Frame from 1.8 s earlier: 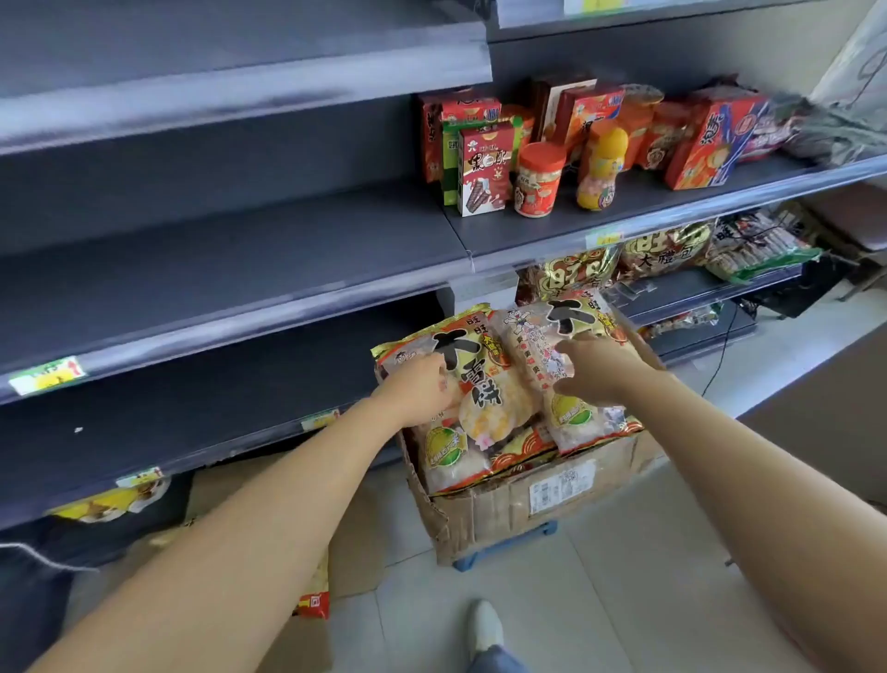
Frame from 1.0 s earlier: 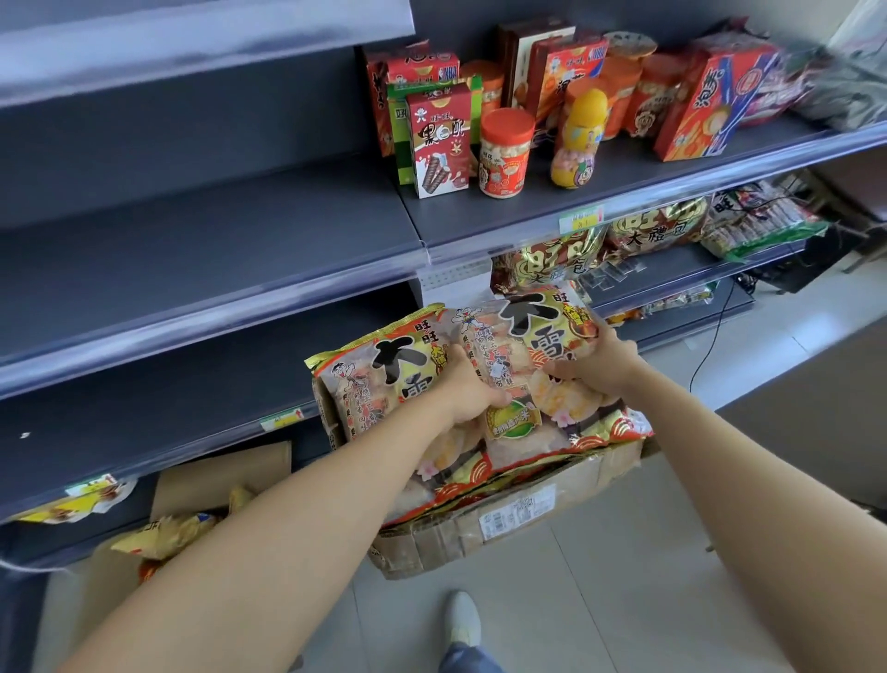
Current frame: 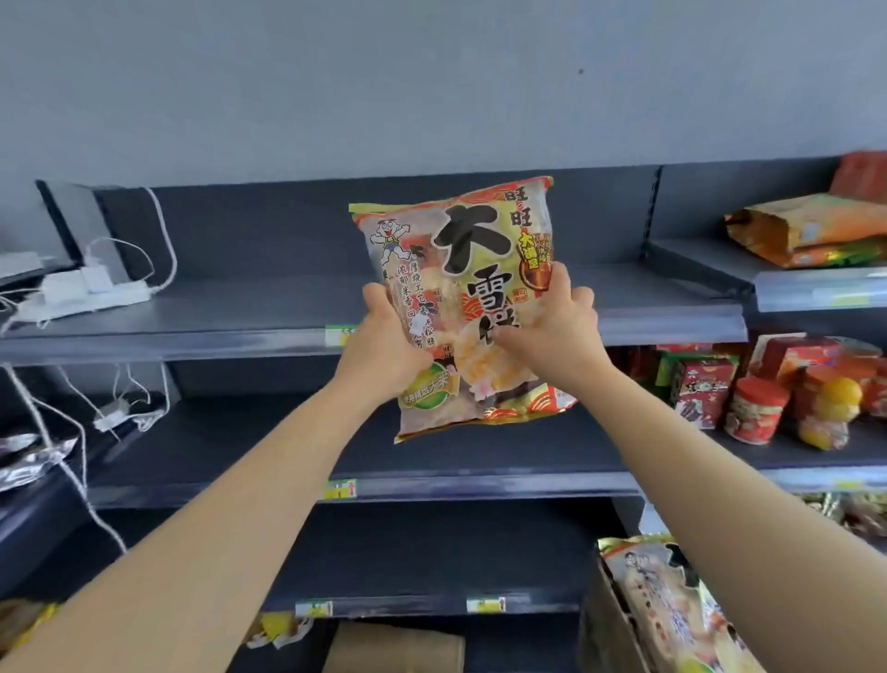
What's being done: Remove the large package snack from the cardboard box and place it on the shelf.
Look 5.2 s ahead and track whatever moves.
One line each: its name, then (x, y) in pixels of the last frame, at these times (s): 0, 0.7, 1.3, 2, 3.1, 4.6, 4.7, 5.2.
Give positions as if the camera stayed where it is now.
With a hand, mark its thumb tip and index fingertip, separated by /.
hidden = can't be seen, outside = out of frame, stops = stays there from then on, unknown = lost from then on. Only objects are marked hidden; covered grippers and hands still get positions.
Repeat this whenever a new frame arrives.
large white and yellow rice cracker bag: (464, 305) (264, 192) (227, 222) (238, 231) hidden hidden hidden (249, 233)
large white and yellow rice cracker bag: (679, 611) (679, 611) (679, 611) (679, 611) (679, 611) (688, 446) (653, 394) (407, 227)
left hand: (431, 349)/(399, 301) (230, 229)/(184, 183) (201, 248)/(176, 215) (213, 267)/(205, 249) (634, 498)/(650, 494) (670, 463)/(617, 427) (632, 406)/(582, 373) (385, 255)/(361, 231)
right hand: (490, 324)/(545, 262) (305, 235)/(338, 174) (250, 248)/(283, 206) (258, 282)/(272, 252) (722, 509)/(736, 510) (733, 461)/(774, 451) (691, 405)/(737, 395) (432, 240)/(467, 229)

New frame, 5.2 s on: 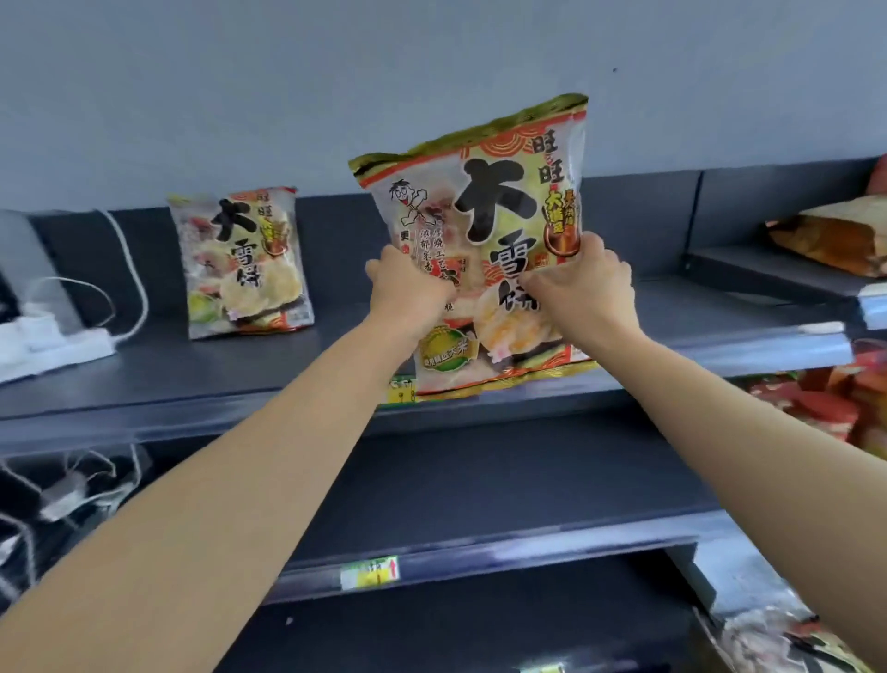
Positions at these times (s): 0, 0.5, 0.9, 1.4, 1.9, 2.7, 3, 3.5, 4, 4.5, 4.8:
large white and yellow rice cracker bag: (485, 253) (380, 226) (375, 241) stops
left hand: (458, 289)/(418, 259) (350, 247)/(296, 197) (353, 258)/(313, 219) (340, 274)/(321, 251) (385, 260)/(390, 242) outside outside outside outside outside outside
right hand: (526, 270)/(560, 253) (413, 240)/(431, 229) (406, 256)/(423, 240) (414, 281)/(418, 263) (426, 276)/(424, 265) outside outside outside outside outside outside

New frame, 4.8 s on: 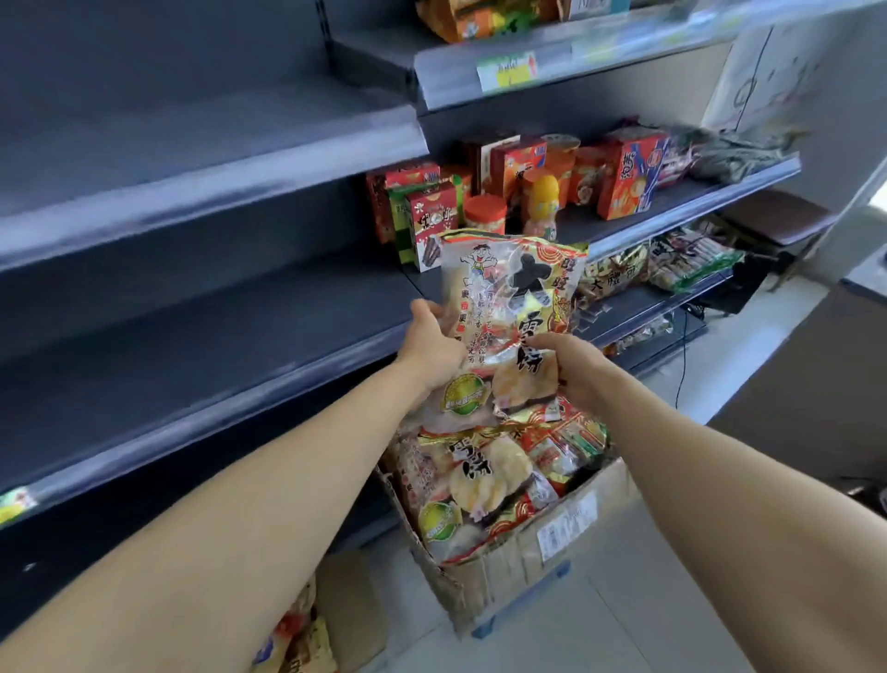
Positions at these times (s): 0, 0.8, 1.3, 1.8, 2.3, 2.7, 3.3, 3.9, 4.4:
large white and yellow rice cracker bag: (502, 326) outside outside outside outside outside stops
left hand: (459, 349)/(443, 317) outside outside outside outside outside (371, 379)/(386, 361) (442, 463)/(438, 454) (452, 465)/(437, 463)
right hand: (522, 342)/(530, 344) outside outside (37, 54)/(71, 28) (18, 51)/(51, 28) (1, 112)/(5, 84) (440, 365)/(459, 363) (500, 452)/(512, 426) (497, 446)/(510, 447)

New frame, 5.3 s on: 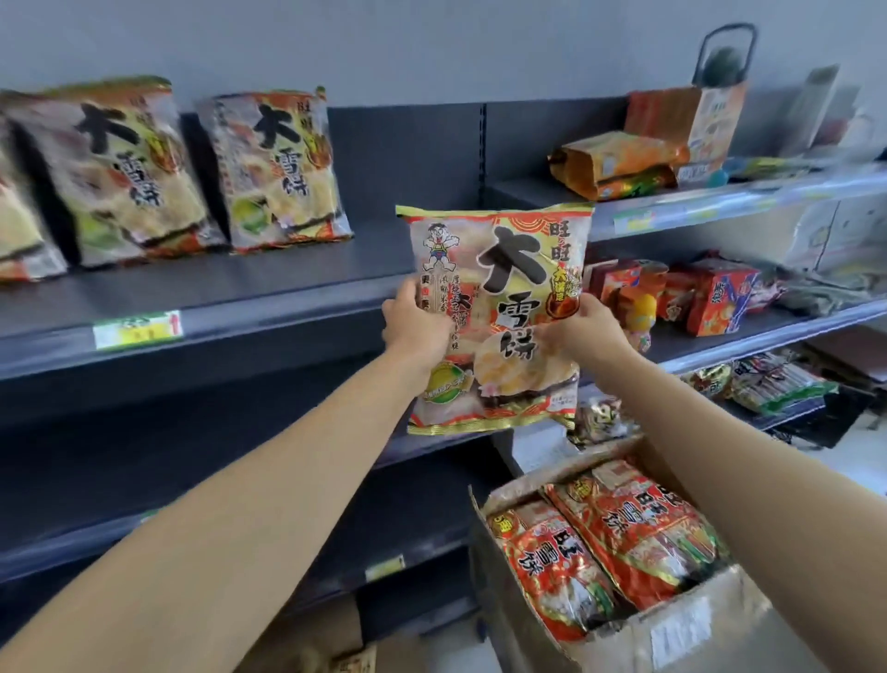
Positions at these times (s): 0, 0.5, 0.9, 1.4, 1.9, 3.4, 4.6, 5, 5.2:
large white and yellow rice cracker bag: (496, 319) (369, 153) (401, 133) (400, 168) (403, 170) (407, 177) (398, 172) stops
left hand: (447, 320)/(430, 279) (321, 185)/(285, 126) (357, 167)/(331, 128) (369, 189)/(347, 166) (364, 189)/(354, 168) (383, 213)/(355, 171) (358, 216)/(350, 161) (363, 220)/(340, 177) (363, 217)/(341, 177)
right hand: (531, 329)/(547, 310) (419, 166)/(437, 135) (441, 138)/(448, 119) (425, 161)/(436, 160) (427, 164)/(441, 162) (431, 198)/(439, 175) (425, 208)/(439, 192) (430, 204)/(443, 188) (429, 198)/(441, 186)

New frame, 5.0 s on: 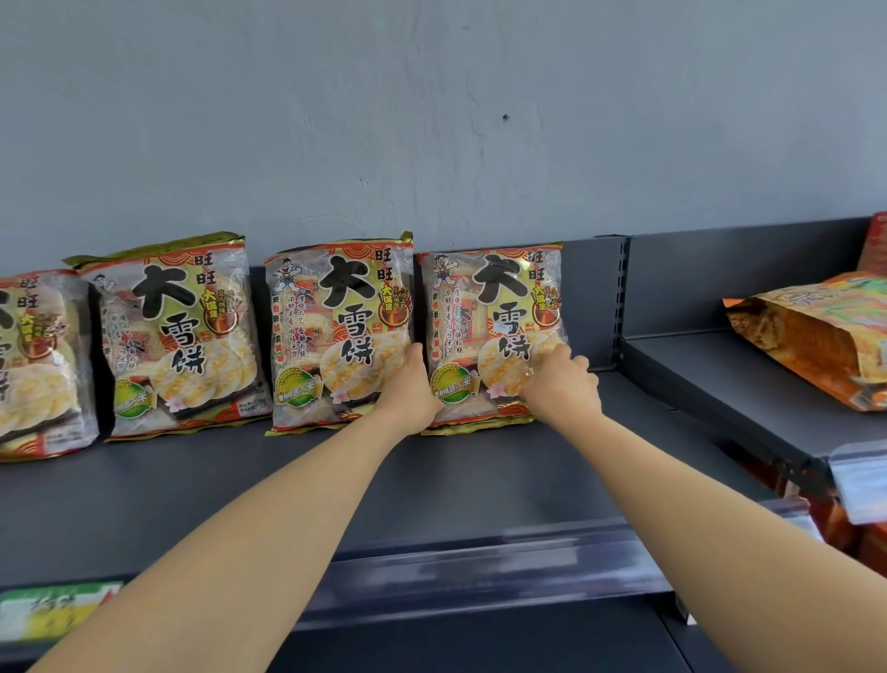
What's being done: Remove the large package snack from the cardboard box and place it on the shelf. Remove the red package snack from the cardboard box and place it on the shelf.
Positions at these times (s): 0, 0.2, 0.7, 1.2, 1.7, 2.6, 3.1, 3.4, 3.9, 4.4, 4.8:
left hand: (438, 400)/(417, 339) (439, 398)/(417, 340) (433, 399)/(445, 358) outside outside outside outside outside outside outside outside
right hand: (538, 382)/(560, 356) (537, 376)/(558, 355) (502, 389)/(513, 379) outside outside outside outside outside outside outside outside

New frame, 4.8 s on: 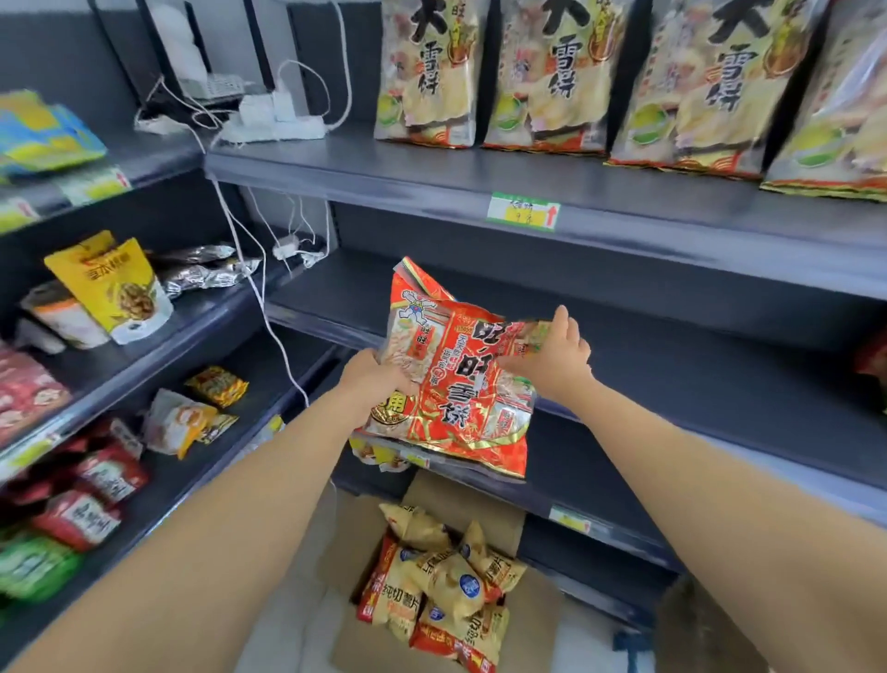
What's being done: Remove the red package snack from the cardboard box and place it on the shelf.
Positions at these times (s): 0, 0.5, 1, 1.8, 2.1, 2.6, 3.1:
red rice cracker bag: (460, 372) (402, 310) (376, 255) (387, 237) (385, 234) (373, 231) (372, 233)
left hand: (417, 390)/(400, 365) (368, 324)/(349, 314) (349, 258)/(343, 249) (359, 256)/(360, 241) (363, 250)/(362, 234) (351, 252)/(352, 238) (424, 316)/(440, 310)
right hand: (498, 355)/(562, 305) (427, 331)/(441, 329) (406, 277)/(418, 266) (410, 267)/(432, 254) (417, 271)/(427, 259) (406, 270)/(413, 256) (462, 328)/(471, 312)

